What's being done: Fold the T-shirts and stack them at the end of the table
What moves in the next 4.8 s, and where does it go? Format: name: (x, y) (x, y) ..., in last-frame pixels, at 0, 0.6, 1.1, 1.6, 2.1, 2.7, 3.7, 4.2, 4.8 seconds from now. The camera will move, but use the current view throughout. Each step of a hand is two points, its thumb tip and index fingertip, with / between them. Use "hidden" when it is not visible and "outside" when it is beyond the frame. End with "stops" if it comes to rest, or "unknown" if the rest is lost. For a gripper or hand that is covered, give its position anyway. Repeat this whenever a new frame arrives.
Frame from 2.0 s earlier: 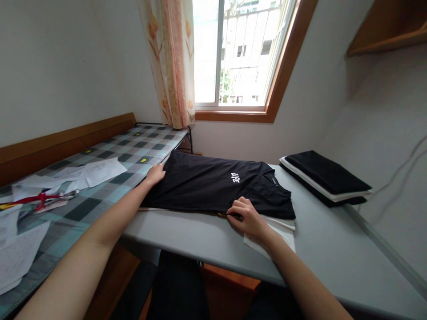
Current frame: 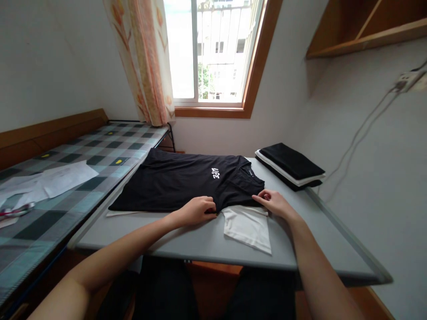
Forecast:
left hand: (216, 218)/(214, 215) (216, 215)/(208, 213) (224, 187)/(218, 184) (225, 185)/(223, 186) (227, 190)/(226, 185) (225, 210)/(227, 207) (217, 216)/(218, 214) (198, 215)/(201, 208) (136, 211)/(138, 211)
right hand: (251, 195)/(259, 200) (253, 194)/(258, 199) (253, 191)/(256, 198) (253, 191)/(257, 194) (254, 192)/(256, 194) (255, 189)/(260, 194) (254, 199)/(255, 199) (264, 204)/(256, 200) (264, 201)/(259, 199)

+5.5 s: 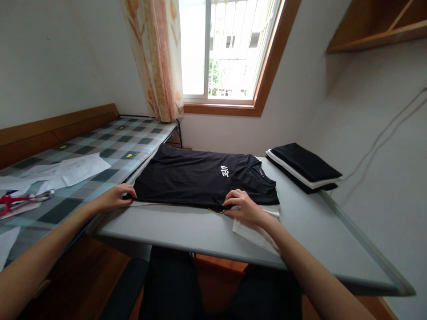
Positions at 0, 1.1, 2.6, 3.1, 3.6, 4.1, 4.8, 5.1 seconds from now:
black T-shirt with white and yellow print: (205, 178) (203, 177) (205, 169) (205, 169) (205, 169) (205, 169) (208, 170) (209, 170)
left hand: (133, 199)/(135, 201) (131, 194)/(132, 192) (154, 166)/(152, 163) (148, 174)/(146, 174) (148, 170)/(148, 171) (143, 176)/(144, 174) stops
right hand: (225, 213)/(222, 209) (227, 205)/(224, 205) (234, 168)/(237, 168) (266, 179)/(266, 182) (266, 173)/(265, 175) (268, 177)/(272, 184) (277, 180)/(277, 185) (278, 180)/(278, 184)

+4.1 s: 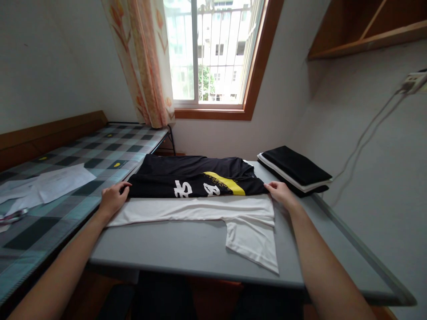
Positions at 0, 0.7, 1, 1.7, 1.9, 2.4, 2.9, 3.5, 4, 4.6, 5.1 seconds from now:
left hand: (129, 187)/(130, 185) (127, 186)/(132, 185) (125, 187)/(128, 187) (127, 189)/(128, 187) (134, 192)/(136, 190) (135, 204)/(144, 198) (203, 178)/(209, 173) (219, 177)/(222, 175) (226, 198)/(224, 196) (222, 178)/(217, 182) (219, 176)/(214, 178)
right hand: (261, 182)/(266, 189) (269, 185)/(270, 189) (270, 184)/(271, 188) (268, 185)/(270, 189) (263, 180)/(265, 180) (258, 179)/(257, 181) (258, 182)/(257, 181) (267, 179)/(265, 179) (274, 184)/(272, 188) (262, 176)/(260, 179) (255, 177)/(257, 179)

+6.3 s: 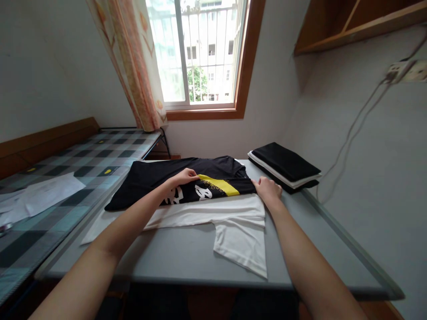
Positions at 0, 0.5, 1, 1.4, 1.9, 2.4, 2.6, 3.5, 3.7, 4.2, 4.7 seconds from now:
left hand: (203, 178)/(196, 180) (154, 188)/(149, 190) (138, 181)/(134, 185) (150, 180)/(150, 179) (200, 174)/(199, 177) (179, 178)/(175, 179) (155, 179)/(148, 183) unknown
right hand: (253, 180)/(257, 185) (241, 179)/(242, 177) (231, 184)/(230, 179) (231, 184)/(230, 179) (232, 186)/(231, 179) (233, 186)/(232, 180) (233, 186)/(232, 179) (233, 186)/(232, 179) (234, 186)/(232, 179) (248, 178)/(252, 176) (252, 181)/(253, 185)

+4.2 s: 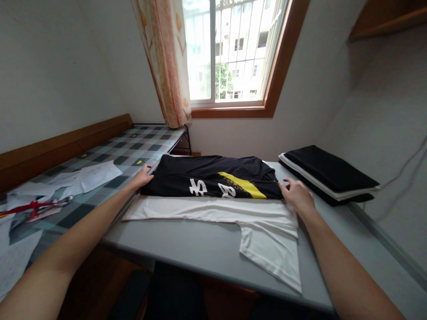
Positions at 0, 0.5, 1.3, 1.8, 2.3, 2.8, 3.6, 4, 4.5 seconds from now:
left hand: (154, 175)/(152, 169) (157, 196)/(162, 192) unknown
right hand: (279, 182)/(283, 181) (283, 185)/(284, 190) (286, 189)/(293, 196) (291, 196)/(292, 195) (293, 193)/(295, 192) (296, 200)/(296, 197) (295, 188)/(294, 187) (296, 190)/(295, 188) (297, 196)/(293, 198)

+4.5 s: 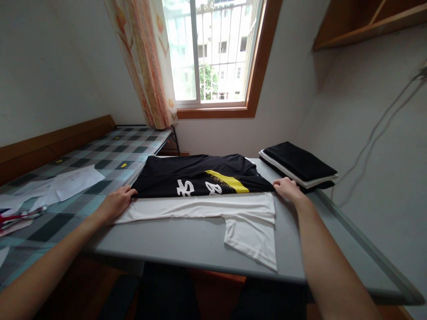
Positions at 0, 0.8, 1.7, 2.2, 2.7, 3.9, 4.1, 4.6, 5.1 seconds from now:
black T-shirt with white and yellow print: (199, 176) (199, 176) (200, 176) (200, 176) (200, 176) (199, 186) stops
left hand: (132, 197)/(136, 197) (133, 198)/(136, 196) (132, 198)/(136, 196) (132, 199)/(136, 196) (132, 198)/(136, 196) (117, 208)/(126, 206) (116, 207)/(124, 206) (126, 202)/(129, 202) (142, 187)/(135, 188)
right hand: (275, 188)/(272, 190) (257, 176)/(258, 177) (234, 183)/(239, 174) (246, 179)/(249, 172) (268, 186)/(263, 181) (282, 202)/(276, 200) (281, 205)/(276, 204) (274, 207)/(271, 206) (213, 187)/(215, 184)

